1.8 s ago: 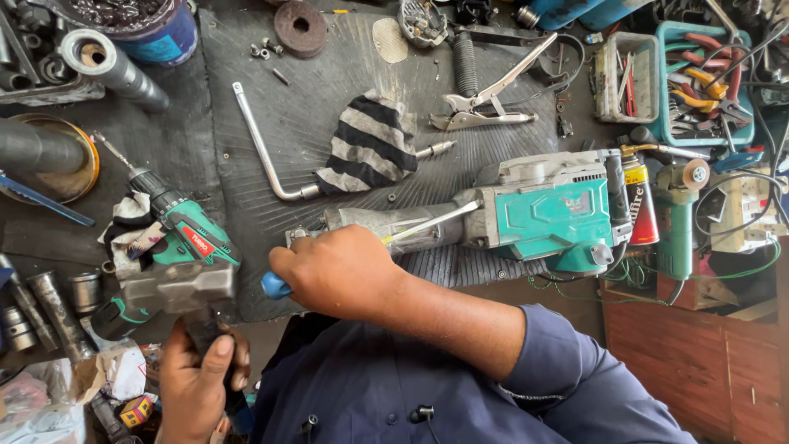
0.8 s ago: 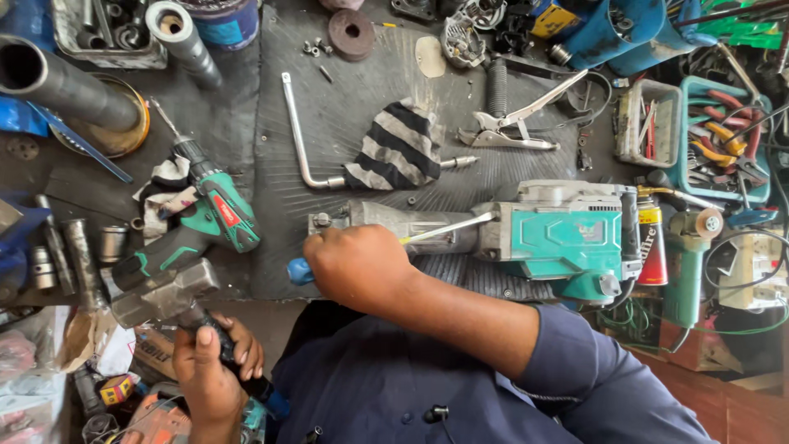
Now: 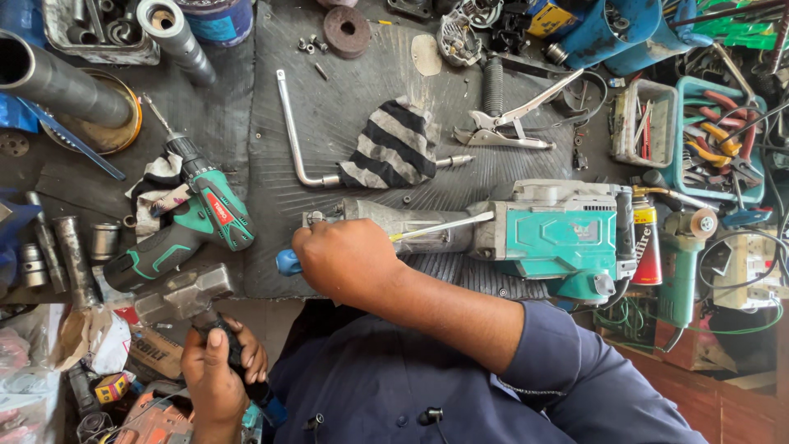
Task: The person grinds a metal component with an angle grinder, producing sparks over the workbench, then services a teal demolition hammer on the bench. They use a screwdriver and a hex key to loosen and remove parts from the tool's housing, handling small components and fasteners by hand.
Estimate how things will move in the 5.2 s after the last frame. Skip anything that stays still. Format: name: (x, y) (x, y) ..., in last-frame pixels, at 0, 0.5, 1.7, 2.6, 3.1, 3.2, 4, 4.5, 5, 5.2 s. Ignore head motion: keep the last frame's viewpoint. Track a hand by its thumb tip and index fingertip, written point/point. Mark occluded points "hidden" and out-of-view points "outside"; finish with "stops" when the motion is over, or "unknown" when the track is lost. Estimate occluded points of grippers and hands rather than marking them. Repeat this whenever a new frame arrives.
small sledgehammer with black and blue handle: (210, 326) (245, 301) (227, 145) (151, 105) stops
blue-handled screwdriver: (385, 239) (391, 234) (365, 98) stops
L-shaped chrome socket wrench: (330, 181) (330, 181) (330, 181) (360, 142) (321, 274) (331, 308) (367, 292) (369, 281) (395, 287) (349, 338)
left hand: (214, 333)/(232, 329) (239, 316)/(253, 318) (246, 154)/(252, 132) (353, 157)/(330, 140) (255, 329)/(254, 329) (276, 351)/(275, 358) (331, 314)/(323, 320) (330, 285)/(320, 307) (272, 336)/(295, 336) (333, 385)/(335, 364)
right hand: (312, 253)/(318, 249) (308, 255)/(316, 240) (520, 271)/(539, 265) (601, 249)/(626, 231) (515, 323)/(495, 309) (479, 320)/(453, 301) (455, 270)/(441, 274) (394, 330)/(400, 323) (337, 323)/(318, 302) (343, 318)/(328, 307)

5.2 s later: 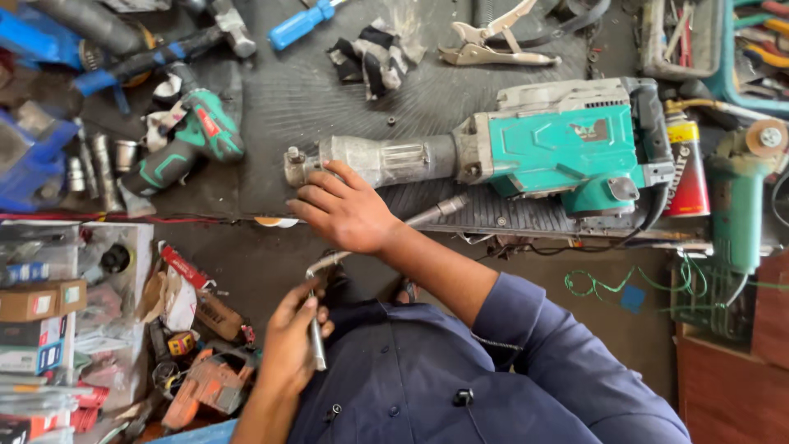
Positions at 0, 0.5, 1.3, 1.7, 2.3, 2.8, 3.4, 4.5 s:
L-shaped chrome socket wrench: (335, 258) (342, 261) (296, 311) (326, 309) (374, 277) (373, 276) (344, 273) (330, 283)
teal demolition hammer: (493, 147) (493, 147) (493, 157) (491, 175) stops
left hand: (313, 295)/(319, 280) (337, 275)/(339, 247) (287, 301)/(288, 316) (290, 333)/(302, 328) (344, 308)/(342, 295) (344, 307)/(342, 292) (289, 264)/(322, 284) (313, 302)/(274, 270)
right hand: (313, 220)/(292, 202) (378, 255)/(367, 235) (263, 211)/(311, 179) (351, 314)/(365, 274) (432, 234)/(422, 244) (431, 230)/(417, 240) (331, 303)/(314, 278) (320, 287)/(317, 278)

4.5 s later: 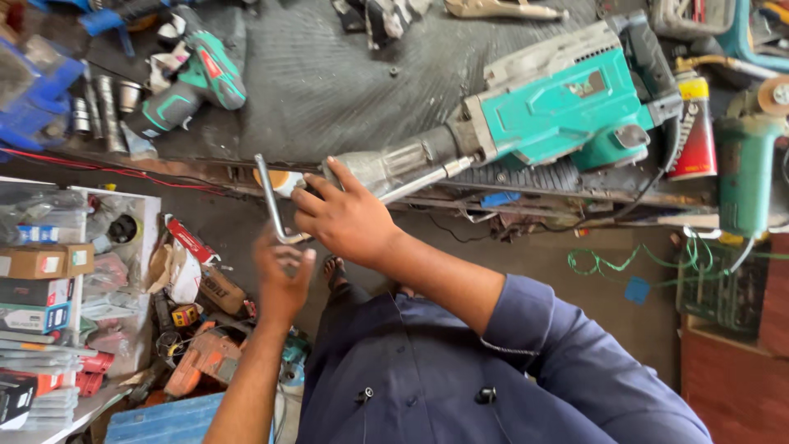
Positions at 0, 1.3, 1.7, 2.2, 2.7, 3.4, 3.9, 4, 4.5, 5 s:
L-shaped chrome socket wrench: (327, 228) (358, 229) (355, 230) (351, 229) (355, 232) (349, 227) (327, 246) (323, 251) (302, 243) (286, 61)
left hand: (309, 248)/(272, 215) (225, 230)/(262, 205) (209, 256)/(276, 232) (247, 245)/(296, 244) (279, 276)/(320, 305) (216, 235)/(282, 229) (225, 221)/(272, 208) (259, 231)/(306, 242) (268, 279)/(249, 241) (250, 62)/(259, 73)
right hand: (316, 229)/(314, 220) (329, 237)/(316, 218) (332, 240)/(317, 221) (334, 236)/(320, 219) (339, 235)/(332, 227) (338, 235)/(331, 227) (340, 236)/(336, 232) (337, 244)/(338, 237) (280, 260)/(292, 242) (474, 193)/(461, 193)

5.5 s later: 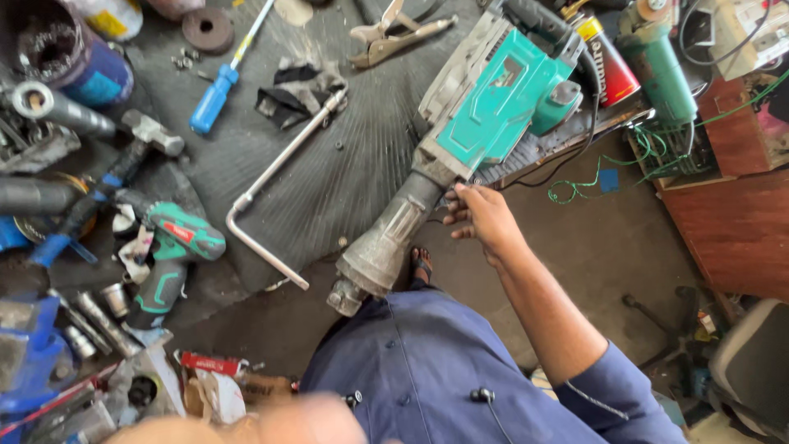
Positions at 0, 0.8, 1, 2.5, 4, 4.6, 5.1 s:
hex key set in blue holder: hidden hidden hidden (236, 33) (360, 222) (368, 224) (254, 95)
right hand: (461, 189)/(451, 199) (466, 188)/(454, 198) (458, 187)/(456, 201) (449, 201)/(454, 217) (393, 232)/(390, 210) (403, 189)/(401, 183) (590, 84)/(581, 82)

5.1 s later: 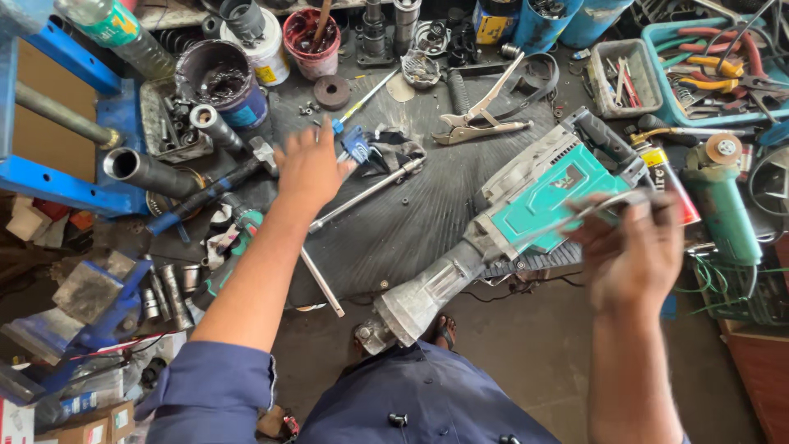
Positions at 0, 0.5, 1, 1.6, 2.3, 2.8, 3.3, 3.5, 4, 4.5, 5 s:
hex key set in blue holder: (350, 146) (327, 144) stops
long silver hex key: (579, 216) (468, 303) (468, 296) (457, 309) (460, 309) (473, 300) (452, 302) (453, 290) (458, 298) (457, 305) (470, 290)
left hand: (366, 161)/(343, 132) (453, 327)/(460, 336) (462, 320)/(454, 314) (434, 345)/(429, 337) (426, 346)/(431, 341) (473, 330)/(448, 321) (447, 318)/(436, 316) (430, 322)/(414, 312) (449, 331)/(435, 328) (461, 330)/(449, 323) (463, 306)/(453, 321)
right hand: (635, 205)/(628, 202) (479, 354)/(484, 339) (485, 283)/(474, 288) (479, 279)/(474, 286) (459, 304)/(453, 303) (455, 303)/(456, 302) (463, 296)/(456, 290) (458, 290)/(463, 292) (465, 284)/(465, 285) (465, 288)/(468, 293) (498, 269)/(487, 273)

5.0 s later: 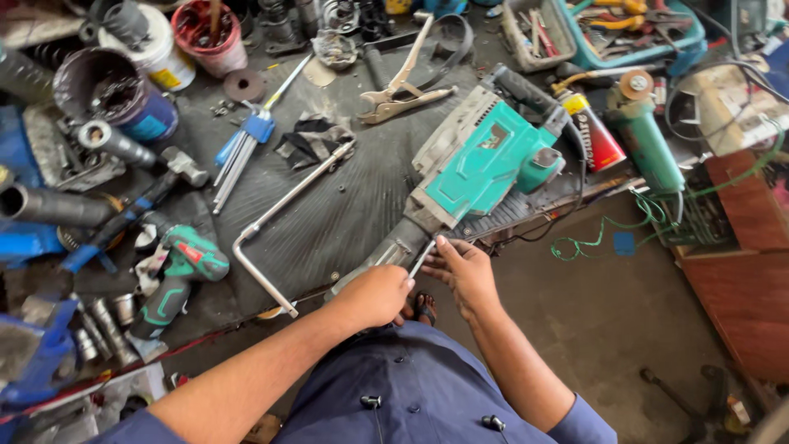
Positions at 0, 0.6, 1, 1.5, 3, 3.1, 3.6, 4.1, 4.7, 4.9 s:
long silver hex key: (418, 265) (386, 270) (319, 262) (412, 268) stops
left hand: (412, 283)/(405, 299) (375, 290)/(378, 302) (317, 288)/(325, 298) (399, 289)/(387, 277) (407, 287)/(398, 286) (402, 285)/(399, 283) (414, 287)/(403, 296) (416, 283)/(407, 286) (423, 288)/(405, 286) (413, 283)/(404, 289)
right hand: (442, 239)/(434, 245) (438, 233)/(443, 245) (440, 233)/(439, 247) (445, 235)/(446, 249) (425, 255)/(420, 249) (425, 255)/(421, 250) (425, 255)/(421, 252) (427, 256)/(424, 253) (425, 252)/(429, 254) (438, 243)/(433, 246)

